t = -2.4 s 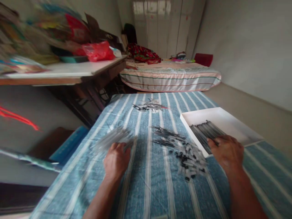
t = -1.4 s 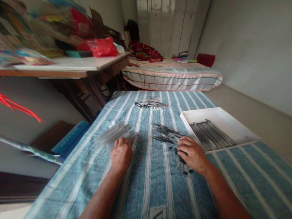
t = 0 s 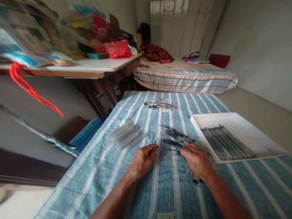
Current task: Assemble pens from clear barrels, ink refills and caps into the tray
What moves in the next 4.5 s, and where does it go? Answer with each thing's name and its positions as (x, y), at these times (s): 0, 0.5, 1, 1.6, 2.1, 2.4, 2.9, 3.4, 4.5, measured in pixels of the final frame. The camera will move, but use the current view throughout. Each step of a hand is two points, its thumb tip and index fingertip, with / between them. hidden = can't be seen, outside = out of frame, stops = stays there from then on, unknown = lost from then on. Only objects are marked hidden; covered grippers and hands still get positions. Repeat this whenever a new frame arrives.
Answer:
clear pen barrel: (153, 151) (159, 164) (160, 156) (163, 158) (163, 162) (165, 165) (166, 167) stops
black ink refill: (171, 150) (172, 162) hidden hidden hidden hidden hidden hidden hidden
black pen end plug: hidden hidden hidden (186, 154) (179, 157) (175, 163) (174, 167) stops
left hand: (157, 152)/(160, 149) (165, 168)/(169, 173) (163, 155)/(167, 151) (168, 161)/(170, 155) (170, 164)/(171, 162) (171, 167)/(174, 167) (171, 171)/(175, 173) (171, 173)/(175, 175) (170, 171)/(173, 175)
right hand: (184, 152)/(179, 154) (181, 160)/(175, 163) (191, 150)/(187, 151) (186, 156)/(185, 153) (180, 158)/(179, 159) (176, 164)/(177, 165) (174, 168)/(175, 171) stops

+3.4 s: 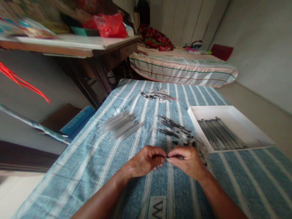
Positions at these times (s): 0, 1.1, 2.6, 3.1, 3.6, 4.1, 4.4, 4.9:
clear pen barrel: (160, 158) (160, 157) (163, 155) (165, 156) (158, 149) (149, 150) stops
black pen end plug: (167, 158) (167, 156) hidden hidden (165, 142) (152, 130) stops
left hand: (165, 161)/(169, 164) (164, 160)/(167, 164) (167, 160)/(169, 157) (164, 158)/(165, 163) (161, 150)/(159, 153) (156, 139)/(152, 142) stops
right hand: (169, 159)/(167, 162) (168, 159)/(168, 160) (171, 152)/(177, 164) (171, 151)/(178, 163) (180, 142)/(183, 151) (190, 137)/(189, 137) (189, 139)/(188, 137) (186, 142)/(185, 141)

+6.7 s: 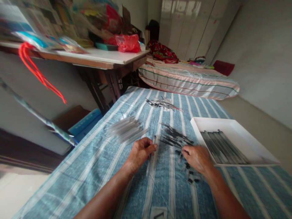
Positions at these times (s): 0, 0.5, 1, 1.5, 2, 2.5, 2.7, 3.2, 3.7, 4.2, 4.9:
clear pen barrel: (151, 155) (151, 155) (151, 156) (150, 151) (152, 151) (155, 147) (156, 148) (158, 147) (159, 148) (160, 150) (210, 132)
black pen end plug: (155, 137) (157, 137) (158, 138) (151, 133) (152, 134) (143, 133) (143, 134) (143, 136) hidden hidden hidden
clear pen cap: hidden (181, 145) (189, 142) (183, 154) (180, 151) (172, 162) (171, 161) (172, 157) (171, 155) (171, 156) hidden
left hand: (158, 146)/(154, 149) (159, 146)/(157, 150) (159, 147)/(158, 151) (155, 141)/(152, 144) (157, 143)/(153, 145) (154, 139)/(150, 141) (154, 140)/(151, 141) (153, 141)/(152, 142) (154, 143)/(153, 145) (155, 145)/(154, 146) (139, 130)/(136, 129)
right hand: (184, 151)/(184, 155) (188, 146)/(185, 146) (193, 141)/(192, 141) (180, 157)/(180, 155) (181, 154)/(178, 153) (172, 163)/(169, 161) (171, 161)/(169, 159) (172, 159)/(169, 157) (174, 158)/(169, 156) (174, 160)/(169, 160) (218, 138)/(216, 139)

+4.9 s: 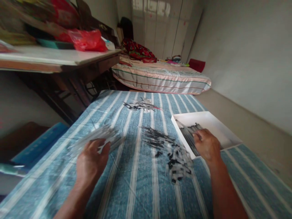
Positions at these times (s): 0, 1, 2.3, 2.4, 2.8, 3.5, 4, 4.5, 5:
clear pen barrel: hidden (117, 145) (131, 173) (134, 176) (140, 167) (141, 170) (144, 171) stops
black ink refill: hidden hidden (149, 167) (147, 172) hidden hidden hidden hidden hidden
black pen end plug: hidden hidden hidden hidden (158, 156) (153, 164) (151, 168) (149, 170) hidden
left hand: (111, 143)/(110, 143) (118, 150)/(117, 149) (136, 178)/(143, 180) (138, 181)/(144, 183) (140, 172)/(148, 162) (143, 174)/(150, 168) (145, 177)/(151, 172) (147, 177)/(150, 178) (147, 177)/(150, 180)
right hand: (195, 134)/(194, 135) (165, 151)/(163, 154) (162, 160)/(162, 167) (158, 166)/(159, 173) (163, 155)/(161, 154) (156, 164)/(155, 164) (153, 170)/(151, 172) (151, 171)/(150, 174) (152, 169)/(156, 179)

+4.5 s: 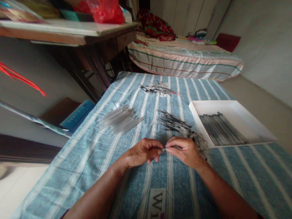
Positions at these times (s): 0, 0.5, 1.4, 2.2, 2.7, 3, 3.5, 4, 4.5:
clear pen barrel: (160, 150) (161, 149) (161, 151) (160, 149) (162, 147) (154, 138) (149, 138) (149, 135) (150, 134)
black pen end plug: (165, 148) hidden hidden hidden hidden (160, 133) (151, 126) (137, 121) (135, 123)
left hand: (163, 152)/(165, 154) (163, 153)/(165, 156) (162, 154)/(162, 158) (163, 153)/(164, 158) (161, 150)/(163, 155) (156, 141)/(154, 144) (154, 136)/(150, 139) (149, 128)/(146, 130) (148, 128)/(146, 128)
right hand: (167, 149)/(165, 151) (167, 147)/(170, 156) (164, 149)/(170, 156) (165, 148)/(175, 155) (169, 142)/(178, 150) (192, 136)/(188, 136) (187, 134)/(186, 134) (178, 140)/(179, 140) (177, 146)/(176, 143)

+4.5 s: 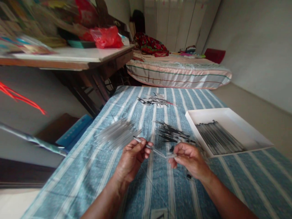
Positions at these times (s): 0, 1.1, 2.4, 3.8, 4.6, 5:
clear pen barrel: (150, 148) (155, 150) (215, 134) hidden hidden hidden
clear pen barrel: hidden hidden hidden (148, 147) (156, 160) (150, 147)
black ink refill: hidden hidden hidden (164, 146) (162, 159) hidden
left hand: (148, 142)/(146, 142) (150, 146)/(150, 146) (133, 141)/(132, 139) (153, 149)/(156, 145) (160, 161)/(164, 164) (150, 150)/(156, 141)
right hand: (176, 159)/(175, 156) (171, 156)/(169, 159) (216, 135)/(217, 135) (174, 146)/(168, 147) (170, 159)/(165, 155) (182, 143)/(179, 143)

